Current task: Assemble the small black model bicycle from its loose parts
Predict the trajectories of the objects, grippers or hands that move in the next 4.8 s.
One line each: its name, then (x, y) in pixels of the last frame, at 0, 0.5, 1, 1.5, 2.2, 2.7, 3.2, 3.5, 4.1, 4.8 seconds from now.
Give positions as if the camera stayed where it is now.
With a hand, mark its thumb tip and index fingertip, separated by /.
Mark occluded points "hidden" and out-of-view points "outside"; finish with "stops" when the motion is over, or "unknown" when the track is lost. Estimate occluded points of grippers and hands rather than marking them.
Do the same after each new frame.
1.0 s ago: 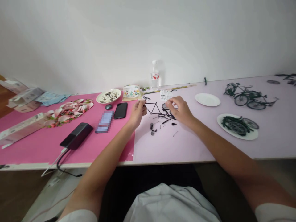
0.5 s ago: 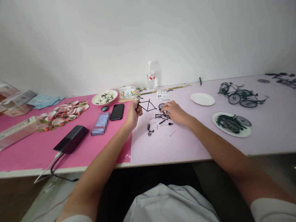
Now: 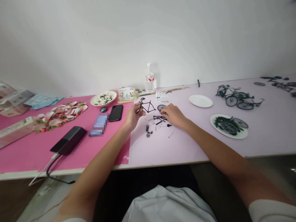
black model bicycle frame: (146, 107) (148, 105) (148, 102) (148, 103) (153, 106) (156, 106) (157, 107) (157, 105) stops
small black bicycle fork piece: (162, 113) (163, 112) (156, 108) (152, 113) stops
left hand: (141, 106)/(140, 105) (150, 109)/(145, 104) (149, 109)/(144, 107) (149, 109)/(145, 107) (153, 112)/(151, 111) (156, 116)/(154, 110) (157, 115)/(153, 111) (156, 113)/(151, 111) stops
right hand: (162, 114)/(160, 116) (164, 113)/(160, 112) (160, 109)/(157, 110) (154, 115)/(154, 115) (156, 113)/(156, 113) (157, 113)/(158, 113) (156, 114)/(157, 114) stops

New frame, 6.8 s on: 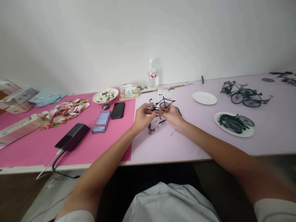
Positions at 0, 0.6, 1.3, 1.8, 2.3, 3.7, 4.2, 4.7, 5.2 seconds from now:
black model bicycle frame: (163, 103) (163, 105) (163, 104) (165, 105) (166, 106) (166, 105) (160, 102) (152, 104) (150, 107)
small black bicycle fork piece: (157, 110) (156, 110) (157, 109) (157, 109) (157, 109) (157, 108) (153, 105) (144, 106) (144, 107)
left hand: (157, 112)/(153, 109) (156, 113)/(153, 109) (159, 111)/(153, 109) (159, 111)/(154, 109) (159, 111)/(153, 109) (160, 111)/(155, 109) (155, 106)/(151, 105) (148, 106)/(147, 101) (148, 106)/(147, 102)
right hand: (157, 111)/(166, 108) (157, 111)/(166, 110) (157, 111)/(165, 108) (157, 111)/(166, 108) (158, 112)/(164, 109) (158, 114)/(161, 107) (157, 109)/(160, 107) (162, 125)/(161, 126) (163, 125)/(162, 127)

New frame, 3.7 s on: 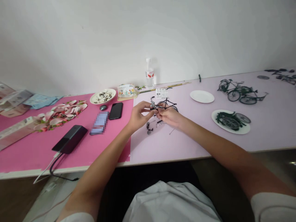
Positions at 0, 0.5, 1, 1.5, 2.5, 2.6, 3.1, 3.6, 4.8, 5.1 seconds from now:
black model bicycle frame: (164, 104) (158, 101) (150, 103) (148, 107) (150, 112) (151, 112) stops
small black bicycle fork piece: (155, 108) (151, 105) (142, 106) (142, 107) (149, 106) (150, 106) (152, 106) stops
tiny screw: hidden hidden (159, 123) (158, 123) (155, 107) stops
left hand: (157, 111)/(153, 109) (152, 106)/(149, 105) (146, 106)/(145, 101) (146, 106)/(145, 102) (154, 108)/(150, 110) (155, 109)/(151, 110) (156, 110)/(153, 110) (156, 109)/(153, 109) stops
right hand: (156, 113)/(159, 107) (155, 108)/(158, 106) (161, 124)/(160, 126) (161, 124)/(161, 127) (157, 106)/(158, 107) stops

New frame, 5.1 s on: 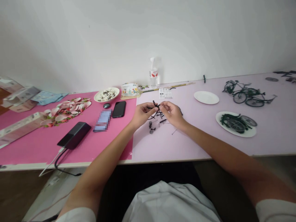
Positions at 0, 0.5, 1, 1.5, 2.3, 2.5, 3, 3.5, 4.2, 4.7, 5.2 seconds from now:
black model bicycle frame: (155, 112) (155, 112) (155, 113) (155, 112) (149, 113) (148, 113) (149, 114) (151, 116) stops
small black bicycle fork piece: (156, 105) (156, 105) (156, 107) (156, 107) (150, 104) (149, 104) (151, 105) (154, 107) stops
small black screwdriver: (163, 120) (163, 120) (163, 120) (163, 120) (162, 119) (162, 119) (165, 102) stops
left hand: (160, 109)/(157, 107) (159, 109)/(156, 108) (159, 111)/(157, 108) (160, 111)/(157, 110) (153, 107)/(151, 106) (153, 107)/(151, 106) (154, 108)/(153, 107) (157, 111)/(156, 109) stops
right hand: (159, 106)/(159, 107) (159, 107)/(158, 108) (158, 109)/(158, 109) (158, 110)/(158, 109) (161, 122)/(161, 122) (159, 122)/(160, 123) (165, 102)/(163, 103) (164, 100)/(166, 102) (164, 101)/(165, 102) (165, 102)/(164, 104) (165, 103)/(163, 104)

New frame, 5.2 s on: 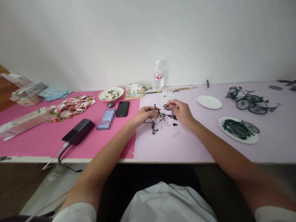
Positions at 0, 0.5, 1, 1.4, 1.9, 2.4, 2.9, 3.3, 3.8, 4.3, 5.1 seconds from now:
black model bicycle frame: (154, 118) (154, 119) (154, 119) (154, 119) (154, 119) (154, 120) (154, 119) (153, 119) (153, 118) (153, 118) (152, 112)
small black screwdriver: (169, 106) (173, 107) (171, 108) (171, 109) (171, 110) (171, 111) (171, 111) (170, 111) (171, 111) (170, 112) (167, 112)
left hand: (160, 112)/(159, 110) (162, 114)/(160, 113) (161, 114)/(160, 112) (162, 114)/(161, 114) (162, 115)/(161, 114) (162, 115)/(161, 114) (162, 115)/(161, 113) (159, 114)/(159, 114) (159, 116)/(159, 117) (160, 117)/(159, 118) (160, 116)/(157, 113)
right hand: (169, 105)/(167, 106) (168, 104)/(171, 114) (165, 108)/(169, 110) (165, 107)/(171, 114) (164, 110)/(170, 112) (165, 110)/(171, 113) (164, 108)/(171, 114) (163, 112)/(168, 113) (164, 112)/(170, 114) (165, 112)/(171, 115) (162, 113)/(162, 116)

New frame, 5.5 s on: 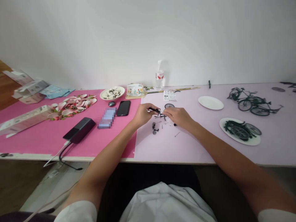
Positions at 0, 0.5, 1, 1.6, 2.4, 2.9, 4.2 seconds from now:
left hand: (159, 112)/(158, 111) (154, 110)/(159, 111) (155, 109)/(159, 108) (157, 108)/(159, 107) (156, 108)/(159, 107) (153, 109)/(159, 109) (157, 109)/(157, 101)
right hand: (163, 112)/(164, 116) (163, 109)/(166, 118) (162, 109)/(164, 117) (163, 111)/(160, 111) (162, 111)/(160, 113) (161, 110)/(161, 119) (162, 110)/(160, 113)

